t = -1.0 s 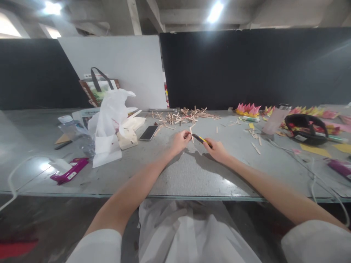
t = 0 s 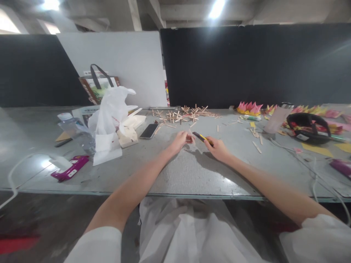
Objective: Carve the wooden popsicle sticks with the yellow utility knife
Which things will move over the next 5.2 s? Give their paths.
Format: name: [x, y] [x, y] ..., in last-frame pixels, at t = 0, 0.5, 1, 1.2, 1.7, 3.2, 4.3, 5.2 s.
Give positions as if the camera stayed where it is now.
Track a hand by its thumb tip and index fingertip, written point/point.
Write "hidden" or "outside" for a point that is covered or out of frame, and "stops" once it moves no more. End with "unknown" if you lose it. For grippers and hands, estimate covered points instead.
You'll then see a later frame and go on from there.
left hand: [190, 132]/[191, 136] [195, 136]/[192, 136] [190, 130]/[189, 133] [190, 132]/[190, 133] [193, 131]/[194, 132] [197, 135]/[191, 133] [196, 136]/[193, 131] [194, 138]/[194, 131]
right hand: [204, 141]/[202, 143] [205, 141]/[203, 142] [205, 141]/[203, 143] [205, 141]/[203, 143] [204, 141]/[203, 143] [204, 142]/[199, 137] [204, 142]/[199, 137] [207, 136]/[203, 132]

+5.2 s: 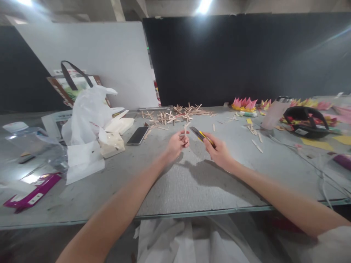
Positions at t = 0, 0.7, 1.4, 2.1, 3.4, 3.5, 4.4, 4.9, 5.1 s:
yellow and black utility knife: [201, 135] [209, 131] [200, 137] [199, 139] [204, 137] [210, 133] [203, 148] stops
wooden popsicle stick: [185, 134] [200, 145] [188, 134] [187, 134] [191, 138] [186, 137] [195, 158] stops
left hand: [190, 142]/[189, 134] [201, 148]/[202, 144] [195, 136]/[189, 132] [193, 136]/[187, 130] [191, 139]/[191, 130] [189, 139]/[188, 131] [197, 159]/[200, 151] stops
right hand: [204, 139]/[199, 135] [203, 138]/[206, 142] [202, 142]/[198, 134] [202, 144]/[198, 135] [205, 137]/[202, 137] [209, 133]/[207, 133] [209, 147]/[204, 151] [205, 150]/[203, 154] [205, 150]/[204, 154]

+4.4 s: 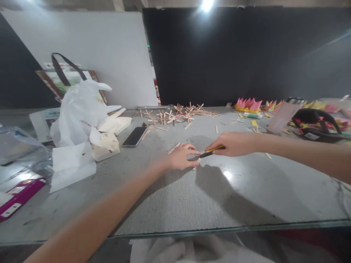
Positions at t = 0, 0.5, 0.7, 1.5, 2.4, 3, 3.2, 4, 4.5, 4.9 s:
yellow and black utility knife: [206, 153] [204, 155] [204, 155] [203, 156] [202, 156] [205, 155] [206, 155] [205, 157] [202, 157] [200, 157]
right hand: [213, 152]/[207, 156] [208, 155]/[206, 159] [209, 155]/[207, 159] [210, 153]/[215, 160] [209, 153]/[213, 158] unknown

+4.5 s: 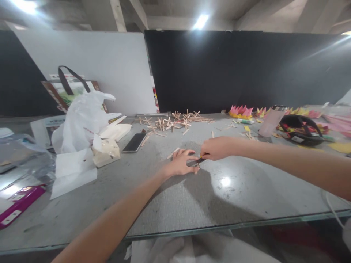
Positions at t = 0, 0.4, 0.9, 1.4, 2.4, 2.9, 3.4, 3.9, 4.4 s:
yellow and black utility knife: [200, 160] [198, 161] [197, 161] [197, 160] [206, 149] [202, 155] [202, 158] [207, 149] [202, 156]
wooden popsicle stick: [197, 167] [198, 167] [197, 166] [198, 165] [194, 150] [191, 153] [191, 154] [189, 148] [188, 150]
left hand: [201, 171]/[200, 163] [200, 171]/[200, 163] [200, 171]/[199, 163] [201, 171]/[199, 163] [183, 146]/[186, 146] [194, 158]/[194, 150] [189, 160]/[194, 155] [195, 151]/[189, 150] [195, 151]/[189, 149]
right hand: [207, 156]/[211, 161] [202, 158]/[203, 160] [200, 158]/[203, 159] [201, 158]/[205, 160] [208, 152]/[203, 148] [204, 159]/[199, 153] [203, 160]/[198, 158] [209, 152]/[204, 147] [206, 160]/[197, 150]

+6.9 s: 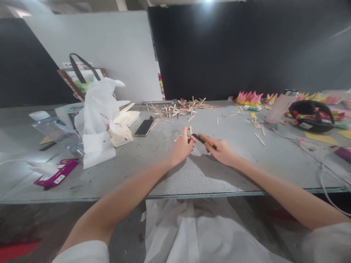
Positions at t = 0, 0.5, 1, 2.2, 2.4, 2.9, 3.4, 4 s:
left hand: [193, 138]/[193, 131] [195, 137]/[191, 137] stops

